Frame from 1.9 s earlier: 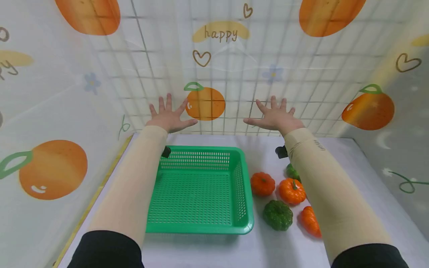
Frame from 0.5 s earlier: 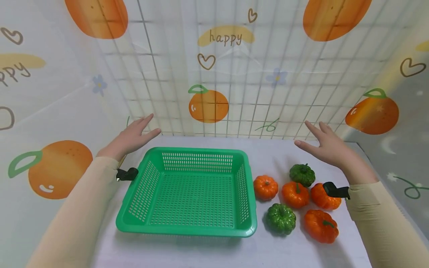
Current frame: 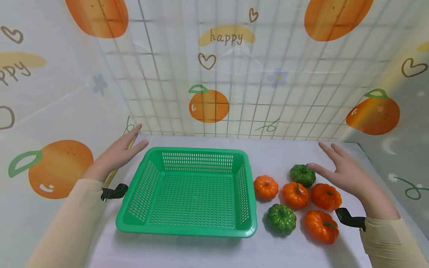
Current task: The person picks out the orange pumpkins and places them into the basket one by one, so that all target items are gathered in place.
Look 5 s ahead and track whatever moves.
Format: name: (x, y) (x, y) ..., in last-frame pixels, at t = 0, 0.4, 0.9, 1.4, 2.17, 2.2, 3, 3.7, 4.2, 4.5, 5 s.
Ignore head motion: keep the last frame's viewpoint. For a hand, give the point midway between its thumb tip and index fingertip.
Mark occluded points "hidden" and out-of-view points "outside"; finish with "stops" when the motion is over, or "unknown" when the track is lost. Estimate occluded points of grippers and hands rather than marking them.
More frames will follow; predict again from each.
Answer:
orange pumpkin: (321, 226) (321, 226) (321, 226) (321, 226) (321, 226) (321, 226) (322, 224) (325, 196) (303, 175) (287, 167) (264, 160)
left hand: (143, 134) (137, 147) (138, 162) (138, 168) stops
right hand: (313, 154) (318, 174) (325, 192) (330, 206) (326, 220) (325, 220) (320, 223) (327, 195) (304, 175) (288, 168) (263, 162)

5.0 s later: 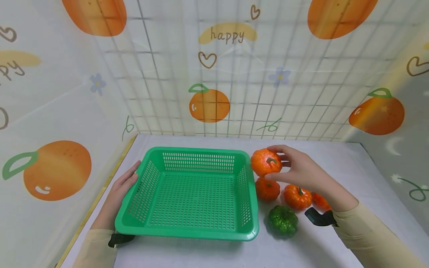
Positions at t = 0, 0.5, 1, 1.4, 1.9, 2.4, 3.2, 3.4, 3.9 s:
orange pumpkin: (266, 162) (235, 160) (207, 165) (188, 173) (168, 185) (162, 200) (160, 206) stops
right hand: (264, 163) (232, 159) (205, 166) (185, 174) (166, 186) (160, 199) (159, 205) stops

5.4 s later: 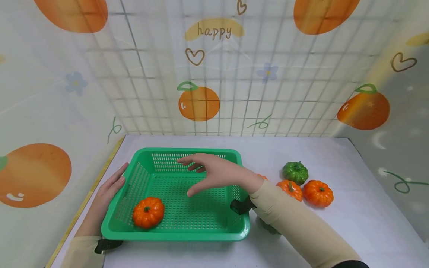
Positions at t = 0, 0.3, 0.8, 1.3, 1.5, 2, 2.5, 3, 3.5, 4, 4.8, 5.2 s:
orange pumpkin: (318, 194) (318, 194) (318, 194) (318, 194) (318, 194) (318, 194) (318, 194) (318, 194) (318, 194) (318, 194) (323, 190) (327, 181)
right hand: (181, 178) (201, 169) (237, 163) (264, 166) (272, 167) (288, 172) (304, 176) (324, 178) (328, 181) (320, 188) (320, 188) (324, 180)

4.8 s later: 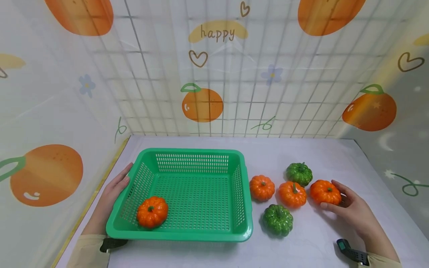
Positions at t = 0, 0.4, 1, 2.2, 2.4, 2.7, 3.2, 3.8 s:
orange pumpkin: (325, 194) (329, 185) (306, 156) (228, 156) (216, 161) (200, 164) (189, 162) (177, 168)
right hand: (324, 191) (328, 182) (307, 153) (237, 153) (226, 156) (212, 158) (197, 158) (180, 167)

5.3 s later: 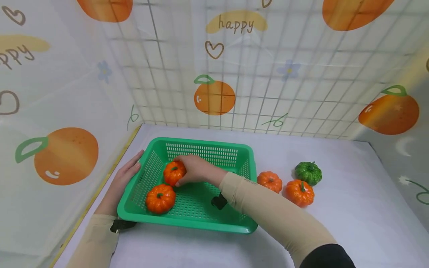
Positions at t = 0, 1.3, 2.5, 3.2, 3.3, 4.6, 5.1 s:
right hand: (174, 172) (173, 172) (203, 152) (245, 151) (250, 151) (306, 177) (309, 185)

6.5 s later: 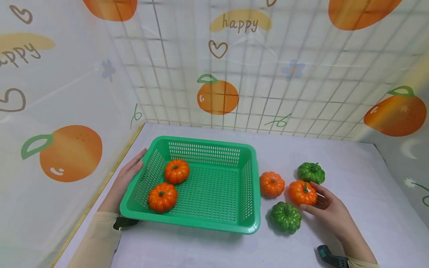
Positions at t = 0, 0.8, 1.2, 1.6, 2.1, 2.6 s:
orange pumpkin: (302, 194) (306, 183) (302, 177) (290, 166) (264, 155) (237, 150)
right hand: (303, 191) (309, 182) (304, 175) (291, 164) (265, 152) (237, 147)

